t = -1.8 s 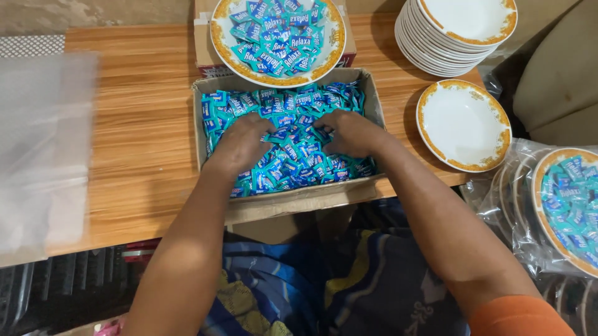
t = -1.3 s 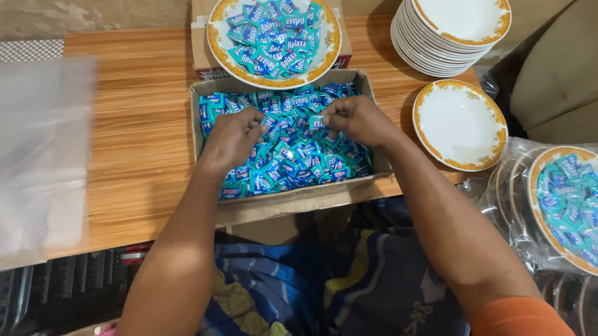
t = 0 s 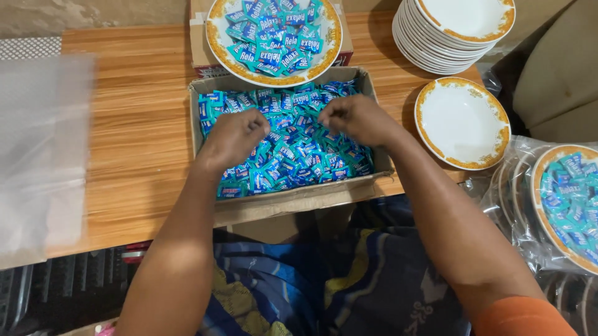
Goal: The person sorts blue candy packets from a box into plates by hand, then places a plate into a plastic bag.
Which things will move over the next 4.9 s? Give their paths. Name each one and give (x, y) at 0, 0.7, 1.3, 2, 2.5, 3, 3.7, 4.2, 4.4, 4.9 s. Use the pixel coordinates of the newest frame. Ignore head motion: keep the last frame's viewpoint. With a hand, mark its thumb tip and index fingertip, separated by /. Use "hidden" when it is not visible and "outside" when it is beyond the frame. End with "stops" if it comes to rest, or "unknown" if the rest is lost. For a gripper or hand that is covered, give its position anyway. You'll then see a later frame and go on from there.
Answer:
blue candy packet: hidden hidden (266, 115) (248, 59) hidden hidden hidden hidden hidden hidden
blue candy packet: hidden hidden (304, 138) (317, 59) hidden hidden hidden hidden hidden hidden
blue candy packet: hidden hidden hidden hidden hidden hidden (321, 139) (328, 95) (328, 71) (322, 45)
blue candy packet: hidden hidden hidden hidden hidden hidden hidden (261, 129) (262, 127) (253, 74)
left hand: (260, 125)/(267, 126) (271, 137)/(272, 139) (250, 110)/(258, 105) (238, 73)/(250, 75) (258, 134)/(264, 136) (267, 166)/(269, 163) (267, 147)/(271, 145) (254, 127)/(259, 121) (260, 122)/(259, 119) (250, 77)/(247, 79)
right hand: (326, 122)/(321, 121) (319, 149)/(315, 144) (315, 137)/(308, 134) (329, 60)/(327, 55) (329, 125)/(321, 126) (318, 159)/(316, 154) (323, 136)/(323, 132) (327, 98)/(331, 89) (336, 73)/(341, 69) (339, 78)/(334, 74)

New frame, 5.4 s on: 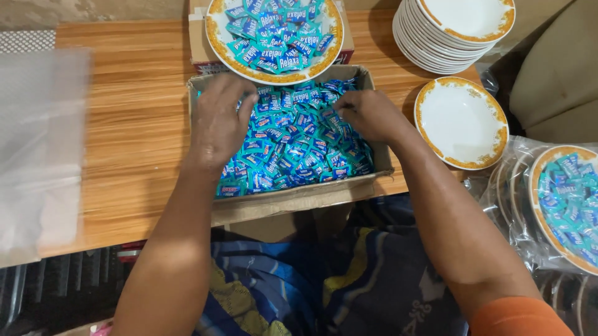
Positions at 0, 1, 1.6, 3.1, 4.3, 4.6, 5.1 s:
blue candy packet: hidden hidden hidden hidden hidden (262, 133) (258, 100)
blue candy packet: hidden hidden hidden hidden hidden (324, 135) (326, 100)
left hand: (257, 94)/(257, 92) (269, 125)/(274, 121) (256, 68)/(257, 64) (266, 69)/(265, 58) (269, 153)/(275, 144) (259, 131)/(261, 127) (252, 106)/(247, 97)
right hand: (342, 111)/(336, 108) (330, 134)/(322, 125) (331, 49)/(330, 46) (290, 85)/(291, 57) (323, 149)/(319, 145) (330, 128)/(323, 130) (331, 94)/(332, 86)

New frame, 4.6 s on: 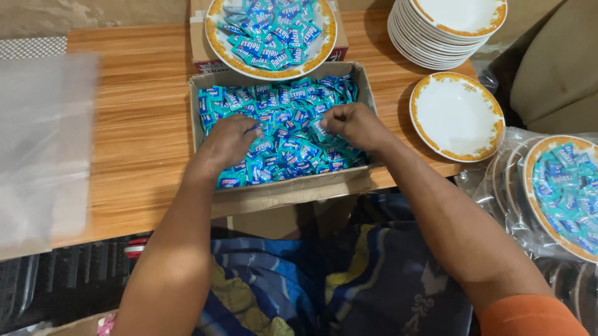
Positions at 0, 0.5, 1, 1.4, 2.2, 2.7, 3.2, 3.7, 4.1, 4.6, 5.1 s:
blue candy packet: (261, 129) (254, 95) (248, 55) hidden hidden hidden hidden hidden hidden hidden hidden
blue candy packet: (320, 130) (320, 95) hidden hidden hidden hidden hidden hidden hidden hidden hidden
blue candy packet: hidden hidden hidden hidden (305, 135) (311, 68) hidden hidden hidden hidden hidden
left hand: (257, 127)/(260, 124) (249, 101)/(244, 92) (241, 63)/(240, 48) (256, 133)/(262, 137) (254, 144)/(262, 133) (256, 73)/(249, 73) (250, 99)/(254, 99) (259, 133)/(265, 119) (260, 116)/(263, 112) (255, 118)/(254, 106) (248, 106)/(250, 94)
right hand: (325, 123)/(319, 125) (325, 89)/(325, 81) (332, 71)/(327, 54) (316, 130)/(312, 127) (316, 133)/(309, 125) (325, 79)/(322, 69) (324, 100)/(318, 95) (308, 135)/(292, 125) (297, 144)/(282, 136) (298, 136)/(293, 128) (297, 126)/(295, 128)

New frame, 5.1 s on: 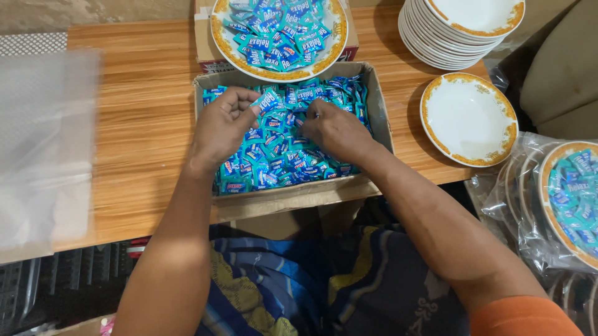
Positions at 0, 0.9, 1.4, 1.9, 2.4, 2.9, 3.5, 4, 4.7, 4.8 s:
blue candy packet: hidden hidden hidden (308, 124) (324, 76) hidden hidden hidden hidden hidden
blue candy packet: hidden hidden hidden (278, 141) (271, 91) hidden hidden hidden hidden hidden
left hand: (255, 108)/(258, 96) (257, 67)/(257, 56) (275, 151)/(279, 148) (271, 147)/(275, 140) (266, 89)/(265, 90) (276, 75)/(273, 59) (288, 75)/(283, 64) (269, 47)/(270, 39) (259, 51)/(257, 51) (260, 61)/(259, 68)
right hand: (305, 129)/(303, 131) (331, 78)/(327, 76) (310, 143)/(295, 130) (315, 126)/(310, 124) (333, 78)/(329, 77) (317, 78)/(316, 50) (294, 80)/(293, 53) (284, 57)/(285, 41) (312, 60)/(304, 49) (322, 65)/(318, 67)

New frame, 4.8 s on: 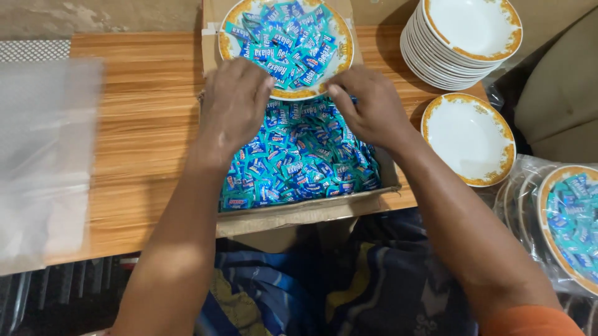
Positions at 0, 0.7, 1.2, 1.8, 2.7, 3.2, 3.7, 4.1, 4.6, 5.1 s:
blue candy packet: hidden hidden hidden hidden hidden (286, 145) (281, 92) hidden hidden hidden
blue candy packet: hidden hidden hidden hidden hidden (331, 137) (323, 101) hidden hidden hidden
left hand: (269, 79)/(266, 85) (287, 154)/(289, 150) (260, 101)/(258, 94) (304, 104)/(292, 78) (292, 169)/(284, 159) (276, 149)/(282, 144) (274, 91)/(272, 90) (246, 94)/(250, 96) (266, 147)/(273, 133) (274, 153)/(275, 141)
right hand: (331, 87)/(325, 88) (328, 153)/(325, 146) (338, 104)/(332, 99) (340, 82)/(328, 71) (337, 160)/(333, 142) (341, 141)/(335, 137) (330, 100)/(325, 99) (349, 101)/(346, 96) (338, 147)/(332, 135) (338, 135)/(334, 137)

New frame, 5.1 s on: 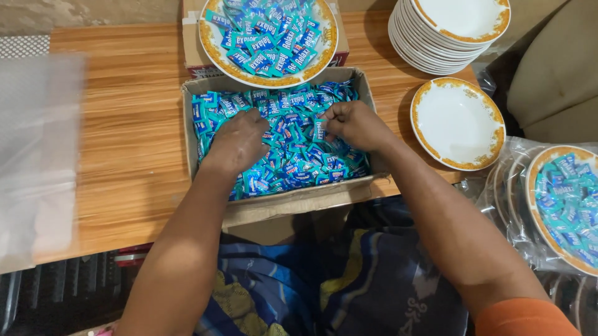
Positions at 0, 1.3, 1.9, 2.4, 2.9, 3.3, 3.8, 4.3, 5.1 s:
left hand: (263, 144)/(264, 132) (227, 92)/(232, 91) (246, 146)/(250, 138) (241, 137)/(252, 131) (244, 118)/(247, 101) (252, 76)/(251, 68) (236, 123)/(241, 124) (244, 133)/(249, 126) (259, 93)/(252, 79)
right hand: (325, 124)/(322, 126) (331, 92)/(331, 94) (318, 131)/(312, 127) (303, 143)/(291, 139) (313, 113)/(309, 111) (326, 80)/(321, 74) (335, 107)/(332, 108) (321, 131)/(316, 127) (314, 91)/(314, 92)

